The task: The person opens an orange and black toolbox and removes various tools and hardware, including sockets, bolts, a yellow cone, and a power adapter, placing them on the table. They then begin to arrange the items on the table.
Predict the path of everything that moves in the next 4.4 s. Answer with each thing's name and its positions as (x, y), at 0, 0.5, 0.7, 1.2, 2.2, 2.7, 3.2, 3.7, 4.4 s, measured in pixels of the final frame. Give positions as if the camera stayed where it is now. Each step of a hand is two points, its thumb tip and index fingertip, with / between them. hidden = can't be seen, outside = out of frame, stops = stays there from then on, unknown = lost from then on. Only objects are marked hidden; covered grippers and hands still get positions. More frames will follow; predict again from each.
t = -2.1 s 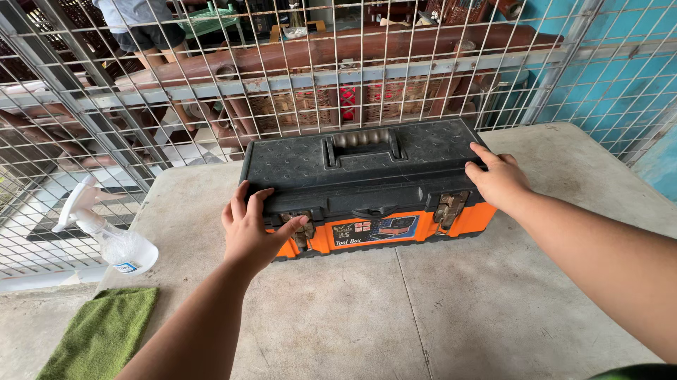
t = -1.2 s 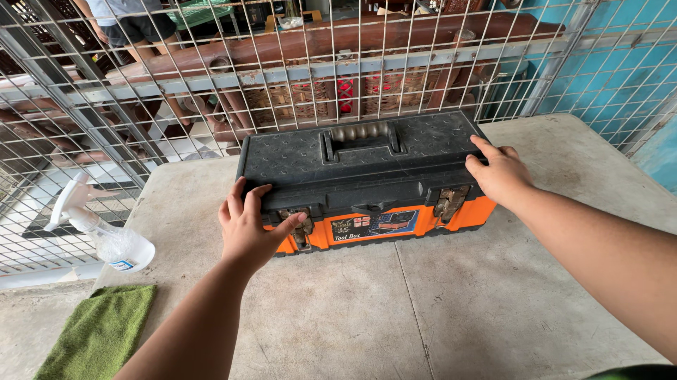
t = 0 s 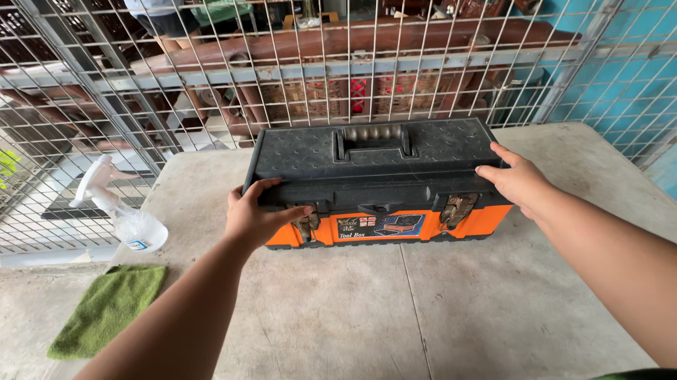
orange and black toolbox: (379, 192) (377, 190) (380, 179) (372, 150) (371, 163) (372, 168) (374, 171) (372, 169) (374, 165)
left hand: (309, 214)/(274, 183) (306, 220)/(273, 189) (306, 197)/(260, 157) (232, 65)/(228, 58) (270, 75)/(235, 68) (254, 173)/(257, 175) (254, 174)/(257, 172) (256, 171)/(259, 168) (256, 170)/(256, 166)
right hand: (478, 172)/(494, 147) (486, 173)/(502, 144) (492, 158)/(511, 135) outside/(519, 16) (494, 13)/(504, 23) (481, 145)/(483, 146) (482, 150)/(480, 151) (479, 148)/(479, 150) (477, 146)/(475, 148)

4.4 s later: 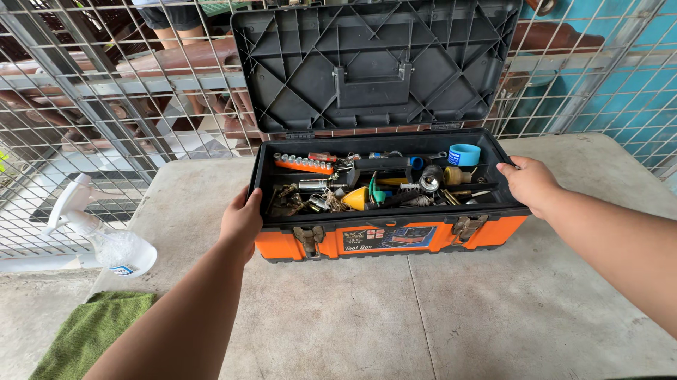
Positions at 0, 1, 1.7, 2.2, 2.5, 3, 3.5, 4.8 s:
long silver socket with shank: (314, 185) (314, 185) (330, 184) (257, 282) (270, 298) (236, 298) (247, 309) (247, 307)
left hand: (256, 191)/(255, 185) (272, 188)/(250, 168) (326, 193)/(319, 183) (270, 290)/(252, 291) (281, 304)/(265, 306) (250, 304)/(232, 307) (257, 307)/(223, 307) (280, 329)/(282, 327)
right hand: (499, 166)/(496, 166) (499, 166)/(503, 163) (505, 168)/(505, 167) (502, 163)/(506, 161) (504, 163)/(501, 166) (505, 164)/(503, 167) (503, 165)/(502, 167) (318, 176)/(331, 170)

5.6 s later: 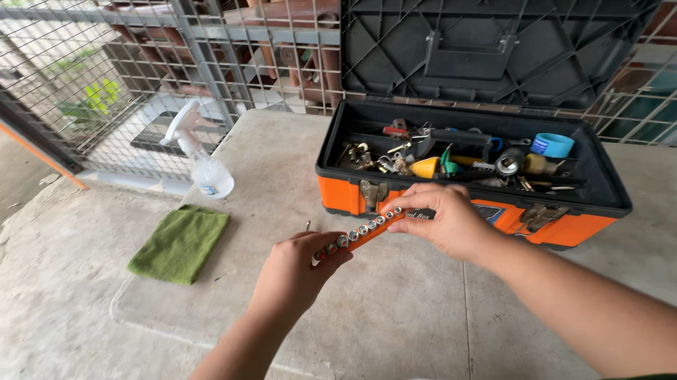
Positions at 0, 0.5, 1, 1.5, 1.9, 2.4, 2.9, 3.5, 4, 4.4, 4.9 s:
orange rail of sockets: (360, 233) (271, 238) (284, 240) (278, 238) stops
small silver socket: hidden hidden hidden hidden hidden (401, 154) (403, 143) (358, 190) (324, 226) (323, 229) (322, 233)
left hand: (348, 257)/(341, 240) (275, 256)/(261, 256) (285, 259)/(273, 251) (287, 244)/(273, 230) (365, 165)/(360, 149) (418, 167)/(411, 147) (422, 148)/(416, 138) (320, 209)/(312, 200) (327, 230)/(326, 225) (334, 218)/(324, 201) (352, 152)/(355, 142)
right hand: (392, 232)/(385, 209) (395, 281)/(384, 260) (406, 272)/(398, 254) (430, 197)/(425, 178) (454, 193)/(448, 177) (470, 198)/(464, 181) (471, 195)/(465, 180) (433, 214)/(425, 200) (431, 226)/(423, 214) (426, 225)/(417, 211) (441, 215)/(435, 202)

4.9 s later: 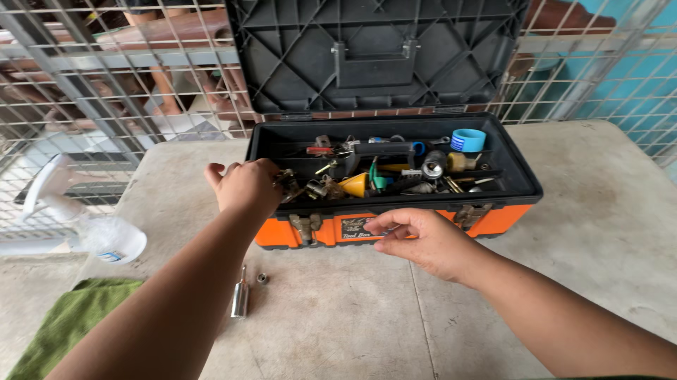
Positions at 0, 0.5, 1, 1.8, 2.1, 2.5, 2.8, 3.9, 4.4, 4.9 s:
gold bolt: (284, 175) (293, 160) (316, 259) (222, 266) (234, 281) (238, 280) (244, 284) stops
gold bolt: hidden hidden hidden hidden hidden hidden hidden (239, 227) (256, 291) (229, 288)
left hand: (274, 187)/(277, 175) (280, 168)/(277, 168) (312, 277)/(310, 267) (221, 265)/(222, 263) (234, 283)/(233, 282) (233, 295)/(232, 284) (208, 281)/(207, 272) (230, 266)/(232, 244) (266, 301)/(258, 295) (240, 295)/(229, 296)
right hand: (378, 247)/(370, 231) (390, 246)/(379, 229) (325, 256)/(320, 252) (281, 315)/(278, 296) (291, 321)/(290, 307) (288, 310)/(285, 297) (305, 228)/(304, 219) (263, 225)/(263, 215) (297, 311)/(295, 285) (315, 354)/(314, 330)

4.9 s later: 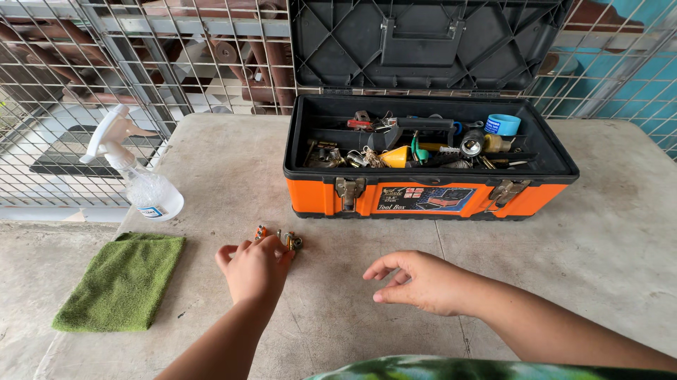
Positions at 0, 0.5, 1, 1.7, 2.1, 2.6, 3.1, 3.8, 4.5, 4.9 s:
dull brass bolt: hidden hidden hidden hidden (333, 132) (276, 243) (281, 247) hidden hidden hidden
thin gold bolt: hidden hidden hidden hidden (354, 155) (342, 187) (332, 242) (323, 254) (291, 260) (289, 261)
left hand: (290, 252)/(279, 253) (291, 258)/(281, 255) (335, 153)/(331, 145) (335, 159)/(334, 158) (331, 140)/(328, 138) (285, 250)/(275, 243) (268, 256)/(275, 259) (326, 264)/(329, 259) (295, 272)/(287, 270) (292, 269)/(281, 269)
right hand: (376, 301)/(369, 283) (373, 292)/(365, 275) (373, 152)/(373, 142) (359, 165)/(356, 155) (354, 164)/(358, 155) (345, 190)/(346, 183) (335, 245)/(336, 237) (328, 252)/(329, 247) (338, 270)/(334, 257) (343, 272)/(338, 262)

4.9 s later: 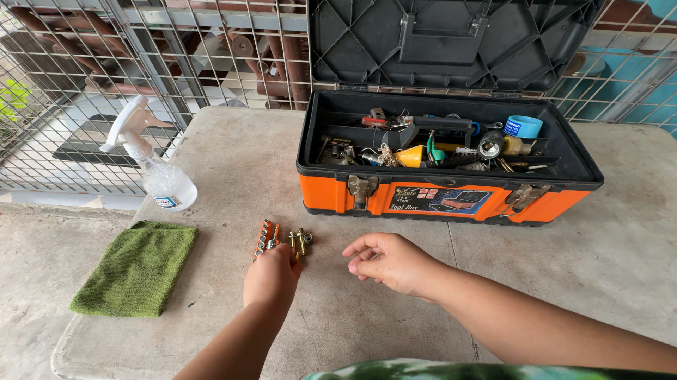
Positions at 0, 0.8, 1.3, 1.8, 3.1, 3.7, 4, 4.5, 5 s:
chrome socket adapter: (370, 157) (365, 153) (377, 140) (325, 175) (285, 219) stops
small black cap: hidden hidden hidden hidden hidden hidden hidden (340, 211) (309, 270)
slim brass bolt: hidden hidden hidden hidden hidden (343, 158) (364, 136) (350, 202) (345, 243)
left hand: (300, 265)/(289, 265) (336, 246)/(321, 268) (335, 239)/(329, 253) (320, 191)/(323, 164) (305, 228)/(300, 214) (331, 275)/(329, 265) (341, 265)/(339, 256) (341, 222)/(330, 206) (322, 279)/(305, 262)
right hand: (352, 270)/(347, 260) (368, 161)/(370, 152) (367, 149)/(374, 142) (327, 185)/(327, 176) (363, 149)/(361, 141) (345, 159)/(352, 154) (360, 131)/(365, 130) (351, 202)/(350, 203) (348, 229)/(349, 229)

